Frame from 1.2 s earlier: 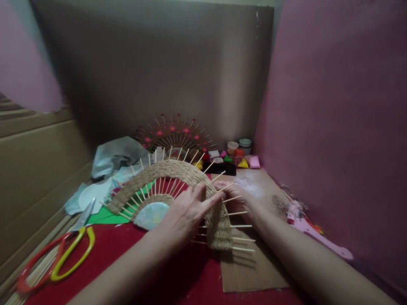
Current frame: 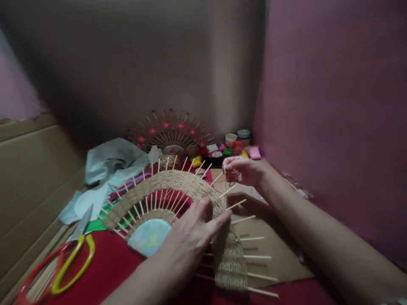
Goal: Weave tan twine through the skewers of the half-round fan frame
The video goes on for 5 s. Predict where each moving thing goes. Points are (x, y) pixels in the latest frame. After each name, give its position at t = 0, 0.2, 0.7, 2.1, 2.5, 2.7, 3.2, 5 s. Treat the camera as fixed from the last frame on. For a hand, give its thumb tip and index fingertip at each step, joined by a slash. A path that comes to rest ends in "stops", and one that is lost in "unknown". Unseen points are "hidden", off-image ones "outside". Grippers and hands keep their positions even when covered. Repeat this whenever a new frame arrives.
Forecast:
half-round woven fan frame: (169, 207) (170, 206) (174, 204) (188, 214) (187, 219) (187, 223) (186, 227) (186, 223)
tan twine strand: (225, 180) (222, 181) (218, 184) (222, 188) (222, 187) (222, 185) (220, 180) hidden
left hand: (216, 229)/(236, 213) (216, 229)/(237, 214) (206, 222)/(226, 201) (206, 207)/(227, 188) (208, 217)/(227, 195) (210, 224)/(228, 201) (213, 229)/(232, 208) (213, 223)/(226, 204)
right hand: (229, 169)/(229, 169) (219, 172)/(223, 171) (217, 184)/(211, 183) (219, 192)/(217, 189) (222, 192)/(219, 193) (225, 186)/(221, 188) (220, 172)/(218, 173) (223, 199)/(214, 202)

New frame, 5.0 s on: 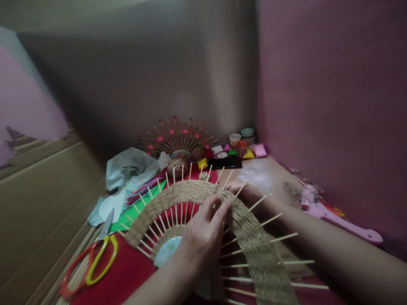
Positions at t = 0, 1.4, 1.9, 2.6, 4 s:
half-round woven fan frame: (193, 221) (198, 272) (208, 263) (204, 258) (192, 270)
tan twine strand: hidden (202, 227) (198, 214) (195, 212) (170, 228)
left hand: (219, 220)/(230, 202) (182, 228)/(204, 209) (186, 240)/(204, 236) (180, 204)/(180, 209) (146, 228)/(151, 229)
right hand: (227, 197)/(218, 201) (232, 251)/(209, 255) (230, 246)/(203, 240) (215, 233)/(208, 239) (216, 234)/(198, 242)

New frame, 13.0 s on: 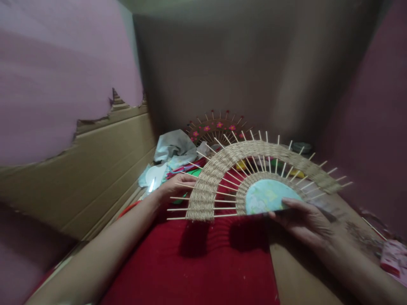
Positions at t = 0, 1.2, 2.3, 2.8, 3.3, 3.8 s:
half-round woven fan frame: (258, 173) (273, 167) (269, 168) (274, 165) stops
right hand: (281, 202)/(283, 197) (289, 196)/(289, 184) (290, 197)/(290, 182) (291, 195)/(294, 183) stops

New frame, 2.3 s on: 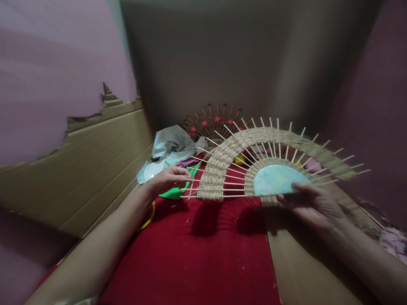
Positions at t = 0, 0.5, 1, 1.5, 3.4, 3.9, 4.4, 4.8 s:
half-round woven fan frame: (268, 159) (273, 155) (273, 155) (273, 155) (277, 150) (275, 152) stops
tan twine strand: (191, 186) (191, 186) (192, 186) (192, 185) (214, 179) (214, 182) stops
left hand: (191, 180)/(190, 183) (188, 181)/(191, 182) (187, 179)/(190, 179) (185, 177)/(189, 178) (204, 170)/(204, 173) (206, 174)/(206, 179) (203, 175)/(205, 177) (208, 174)/(203, 185)
right hand: (290, 187)/(289, 172) (291, 185)/(294, 173) (288, 186)/(290, 175) (289, 186)/(292, 175) (287, 180)/(289, 178) (284, 181)/(285, 179) stops

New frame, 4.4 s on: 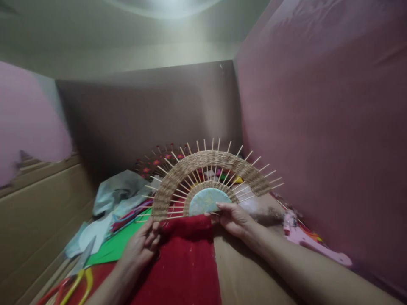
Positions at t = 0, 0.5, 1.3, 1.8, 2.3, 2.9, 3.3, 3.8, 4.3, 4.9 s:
half-round woven fan frame: (210, 181) (209, 182) (209, 182) (208, 181) (208, 183) (208, 183) (207, 185) (198, 198) (199, 204) (200, 210)
tan twine strand: (165, 223) (164, 226) (164, 224) (163, 225) (163, 225) (162, 226) hidden hidden hidden (136, 244)
left hand: (154, 220)/(154, 222) (157, 218)/(151, 233) (158, 219)/(155, 226) (158, 218)/(155, 227) (158, 219)/(156, 224) (159, 219)/(157, 228) (158, 220)/(155, 233) (156, 220)/(153, 236) (158, 226)/(155, 243) (147, 250)/(153, 257)
right hand: (217, 205)/(217, 202) (217, 206)/(218, 202) (219, 205)/(221, 202) (218, 208)/(220, 204) (218, 208)/(221, 203) (219, 207)/(223, 203) (219, 207)/(223, 202) (217, 208)/(217, 203) (174, 230)/(173, 229) (163, 242)/(160, 238)

